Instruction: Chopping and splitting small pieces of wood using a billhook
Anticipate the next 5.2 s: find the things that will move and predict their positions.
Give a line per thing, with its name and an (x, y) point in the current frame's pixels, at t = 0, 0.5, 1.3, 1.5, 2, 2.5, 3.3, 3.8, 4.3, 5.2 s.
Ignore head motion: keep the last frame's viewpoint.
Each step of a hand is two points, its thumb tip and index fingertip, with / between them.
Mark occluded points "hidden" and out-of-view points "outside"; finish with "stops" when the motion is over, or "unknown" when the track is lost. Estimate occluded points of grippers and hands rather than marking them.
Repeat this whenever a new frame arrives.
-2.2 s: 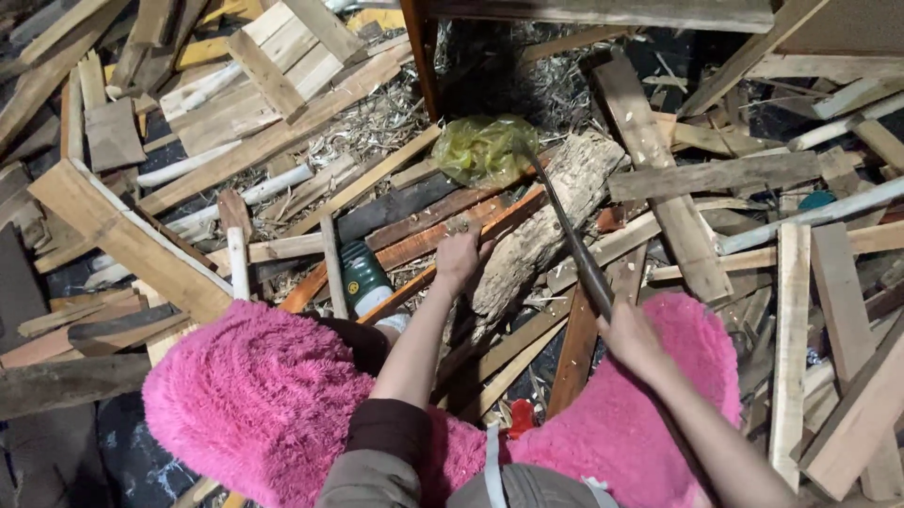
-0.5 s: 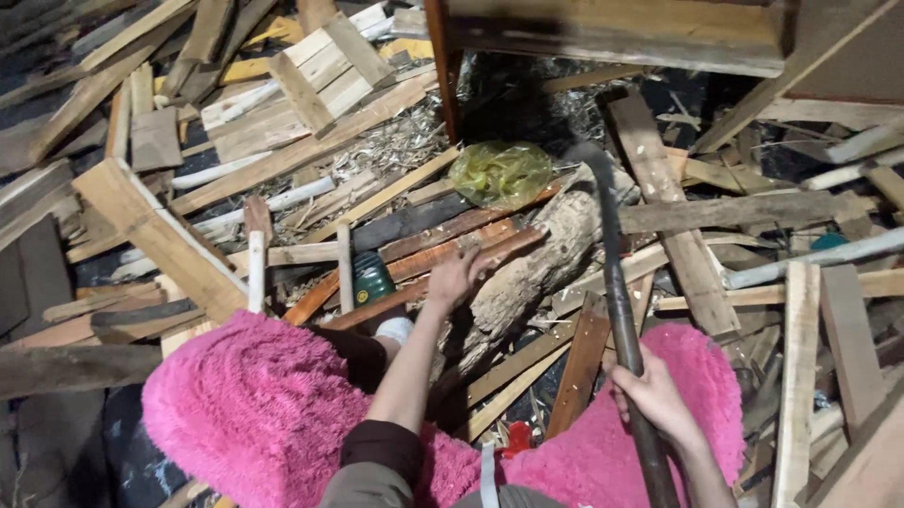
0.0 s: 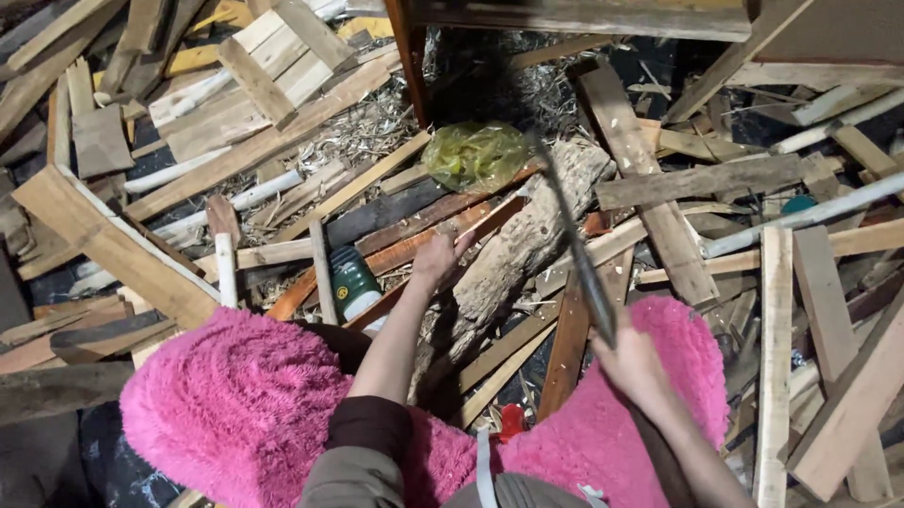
long-handled billhook: (593, 289) (581, 299) (588, 280) (616, 248) (580, 277) (597, 266) (579, 274) (637, 186) (607, 245) (642, 181)
right hand: (579, 339)/(605, 319) (583, 344)/(594, 336) (598, 336)/(604, 328) (626, 307)/(632, 290) (598, 325)/(603, 313) (599, 309)/(617, 302) (584, 322)/(599, 316) (618, 258)/(639, 249) (597, 300)/(614, 294) (620, 238)/(633, 233)

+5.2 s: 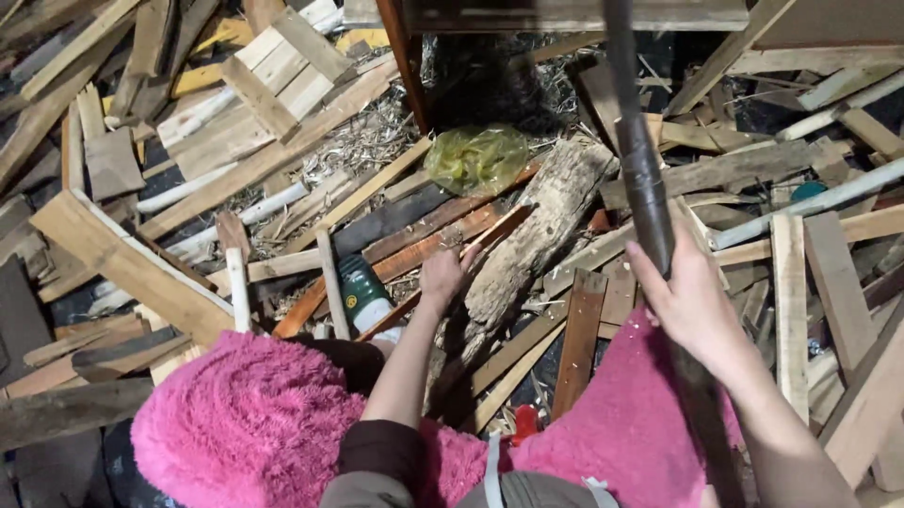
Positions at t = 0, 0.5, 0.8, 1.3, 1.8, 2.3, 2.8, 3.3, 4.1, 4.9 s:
long-handled billhook: (643, 183) (592, 269) (617, 201) (583, 266) (576, 285) (632, 190) (610, 216) (574, 286) (576, 283) (614, 242)
right hand: (623, 241)/(635, 235) (597, 300)/(605, 309) (610, 266)/(626, 268) (589, 308)/(605, 308) (584, 319)/(597, 324) (614, 265)/(636, 249) (611, 272)/(621, 267) (583, 314)/(588, 334) (584, 308)/(595, 331) (606, 297)/(627, 302)

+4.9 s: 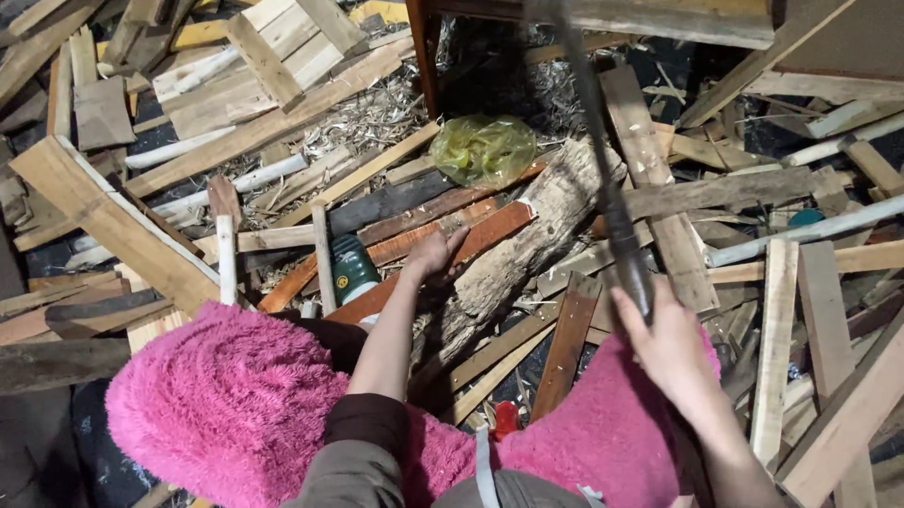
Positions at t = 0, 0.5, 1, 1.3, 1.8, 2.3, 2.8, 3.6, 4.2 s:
long-handled billhook: (623, 240) (574, 301) (596, 280) (615, 244) (577, 297) (602, 281) (591, 297) (587, 294) (653, 220)
left hand: (472, 231)/(452, 261) (471, 244)/(456, 235) (469, 246)/(459, 264) (468, 240)/(464, 257) (469, 239)/(456, 263) (475, 244)/(467, 264) stops
right hand: (611, 295)/(630, 301) (577, 325)/(585, 340) (581, 321)/(605, 309) (597, 314)/(624, 310) (581, 325)/(585, 348) (596, 306)/(606, 331) (591, 333)/(609, 343) (582, 329)/(601, 343) (616, 288)/(634, 293)

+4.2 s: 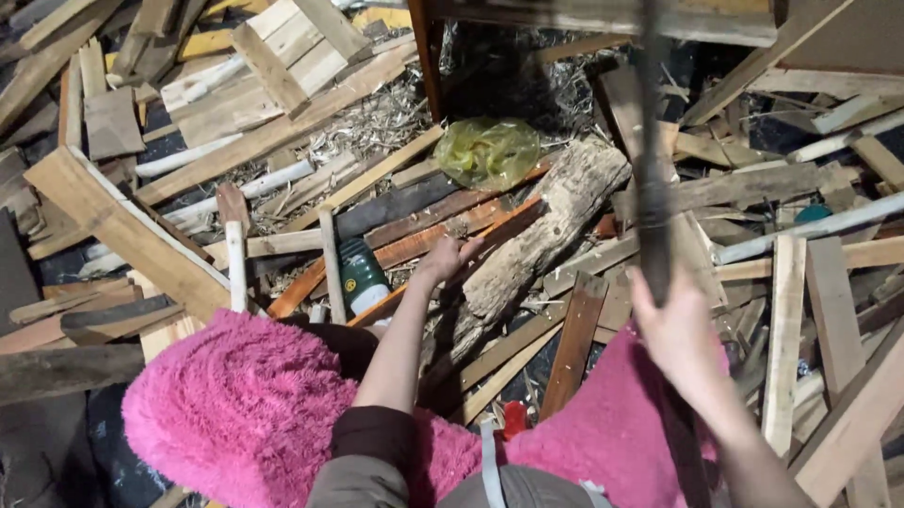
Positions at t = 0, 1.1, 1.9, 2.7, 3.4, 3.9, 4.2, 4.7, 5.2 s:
long-handled billhook: (653, 219) (588, 289) (588, 294) (591, 297) (665, 211) (622, 250) (583, 287) (585, 285) (616, 283)
reddish-brown varnished wooden slat: (445, 262) (444, 270) (441, 267) (436, 261) (440, 271) (441, 269) (441, 265) (441, 267) (441, 236)
left hand: (476, 244)/(470, 264) (479, 241)/(471, 262) (476, 243)/(466, 263) (471, 243)/(459, 245) (475, 251)/(466, 258) (475, 248)/(466, 262) (475, 246)/(465, 260) (473, 247)/(465, 262) (485, 215)/(479, 217)
right hand: (617, 286)/(635, 291) (593, 311)/(601, 342) (593, 324)/(601, 348) (595, 339)/(601, 348) (633, 296)/(648, 299) (611, 301)/(625, 310) (589, 322)/(603, 334) (599, 318)/(602, 332) (617, 352)/(617, 346)

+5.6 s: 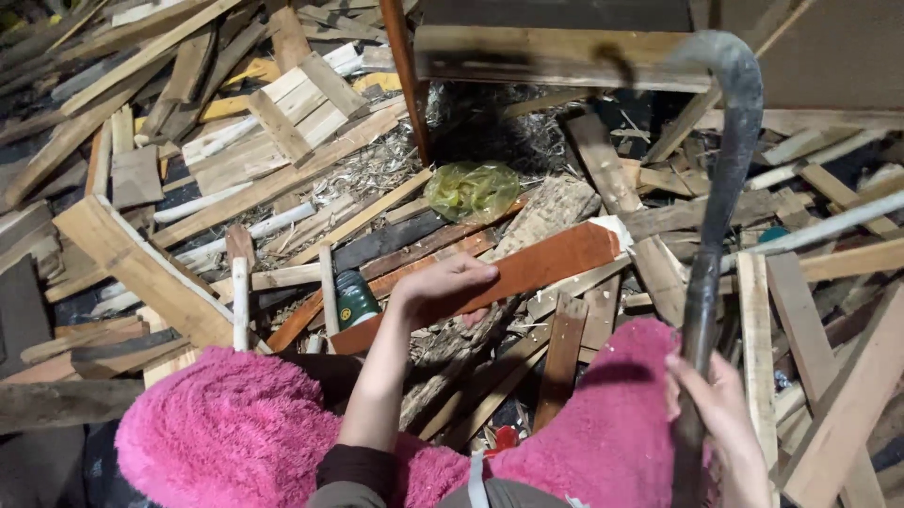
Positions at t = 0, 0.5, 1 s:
long-handled billhook: (702, 289) (708, 344) (732, 262)
reddish-brown varnished wooden slat: (480, 286) (507, 264) (494, 270)
left hand: (492, 278)/(474, 302) (524, 283)/(541, 245) (523, 263)/(559, 248)
right hand: (672, 366)/(671, 363) (686, 398)/(706, 404) (697, 325)/(720, 276)

